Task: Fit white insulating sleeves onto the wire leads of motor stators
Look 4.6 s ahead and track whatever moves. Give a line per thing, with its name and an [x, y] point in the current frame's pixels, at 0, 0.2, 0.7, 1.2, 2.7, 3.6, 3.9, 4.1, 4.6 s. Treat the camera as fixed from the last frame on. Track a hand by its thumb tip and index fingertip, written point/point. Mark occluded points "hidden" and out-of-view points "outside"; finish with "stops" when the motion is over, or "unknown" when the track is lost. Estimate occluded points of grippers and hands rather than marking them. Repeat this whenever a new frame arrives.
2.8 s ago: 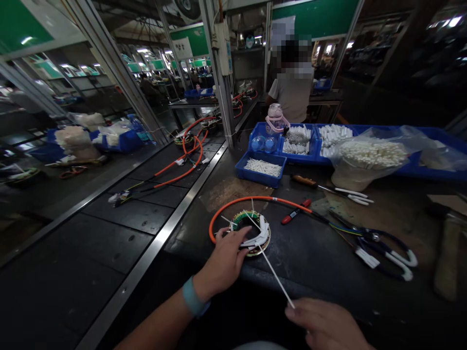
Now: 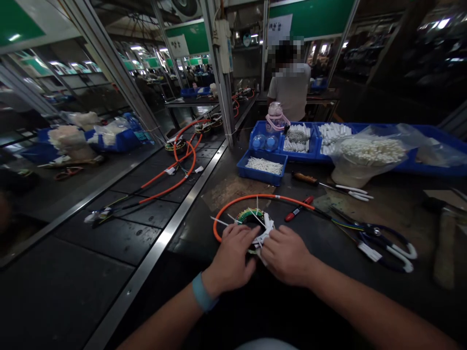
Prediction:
white cable tie: [255, 249] [258, 239] [254, 242] [256, 230] hidden hidden hidden hidden hidden
white cable tie: hidden hidden hidden hidden [291, 268] [268, 261] [267, 263] [267, 264] [265, 257]
left hand: [253, 257]/[263, 237] [260, 255]/[257, 249] [258, 252]/[260, 246] [264, 253]/[264, 240] [263, 246]/[267, 237] [262, 247]/[274, 241] [262, 247]/[275, 240] [261, 248]/[276, 240] [259, 248]/[272, 237]
right hand: [262, 258]/[266, 262] [259, 237]/[265, 243] [258, 243]/[259, 245] [287, 207]/[284, 204] [332, 322]/[319, 315] [279, 259]/[275, 252] [279, 262]/[272, 254] [274, 254]/[271, 248] [272, 255]/[273, 255]

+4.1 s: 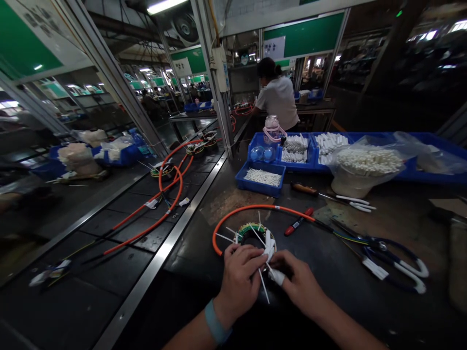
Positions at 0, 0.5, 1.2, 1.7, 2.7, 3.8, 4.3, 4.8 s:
blue and white handled scissors: [382, 249] [382, 249] [382, 249] [382, 249] [382, 249] hidden hidden [386, 307]
white cable tie: [264, 284] [262, 276] [257, 251] [256, 249] [256, 246] [254, 246] [255, 248] hidden
left hand: [258, 266]/[273, 257] [256, 267]/[269, 254] [265, 269]/[261, 261] [266, 269]/[261, 264] [269, 275]/[264, 260] [259, 274]/[259, 263] [262, 273]/[259, 263] [263, 250]/[265, 246]
right hand: [272, 272]/[269, 266] [270, 273]/[271, 273] [262, 256]/[264, 256] [256, 248]/[259, 250] [320, 256]/[306, 242] unknown

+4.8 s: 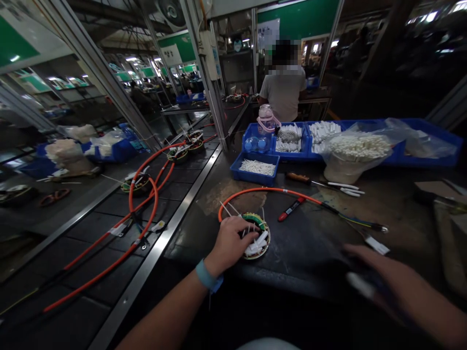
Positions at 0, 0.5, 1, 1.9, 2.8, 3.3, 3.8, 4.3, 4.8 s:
blue and white handled scissors: [365, 277] [290, 244] [291, 236] [267, 218] [289, 230] [281, 244] [278, 245] [315, 251] [294, 241]
bunch of white cable tie offcuts: hidden hidden hidden [224, 211] [220, 229] [238, 238] [228, 238] [223, 206] hidden
left hand: [256, 235]/[257, 231] [255, 233]/[253, 233] [262, 219]/[263, 219] [230, 213]/[233, 215] [225, 228]/[229, 212] [246, 237]/[250, 238] [236, 234]/[239, 236] [228, 203]/[227, 201] [252, 181]/[253, 179]
right hand: [350, 271]/[336, 250] [299, 241]/[285, 238] [298, 234]/[286, 227] [271, 218]/[264, 215] [297, 228]/[280, 224] [286, 243]/[275, 241] [282, 243]/[273, 242] [321, 255]/[311, 235] [313, 249]/[293, 229]

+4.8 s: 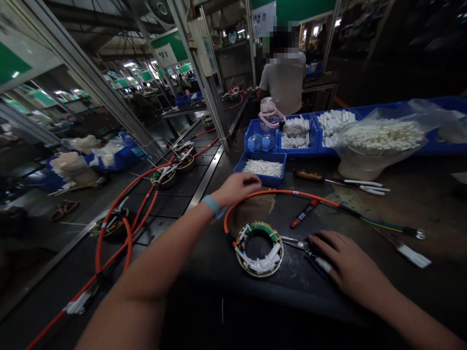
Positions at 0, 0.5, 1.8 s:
stator with orange cable: [259, 250] [260, 249] [248, 268]
blue and white handled scissors: [310, 249] [310, 248] [301, 265]
left hand: [259, 187]/[260, 185] [249, 248]/[246, 251] [326, 338]/[321, 295]
right hand: [336, 262]/[310, 238] [327, 256]/[312, 239] [342, 222]/[315, 226]

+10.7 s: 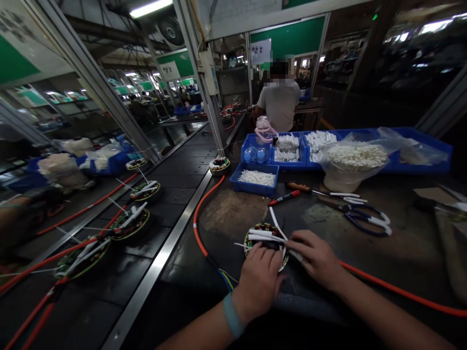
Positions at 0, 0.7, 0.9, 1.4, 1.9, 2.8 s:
stator with orange cable: [266, 247] [268, 238] [268, 240] [269, 245] [276, 245] [272, 245]
white cable tie: hidden hidden hidden [321, 226] [308, 285] [288, 264]
left hand: [286, 273]/[288, 256] [280, 261]/[290, 255] [281, 264]/[291, 257] [281, 271]/[289, 257] [270, 272]/[258, 239] [285, 260]/[286, 255]
right hand: [297, 250]/[285, 242] [373, 166]/[368, 161] [372, 166]/[369, 164] [353, 252]/[343, 245] [365, 348]/[354, 337] [310, 284]/[301, 282]

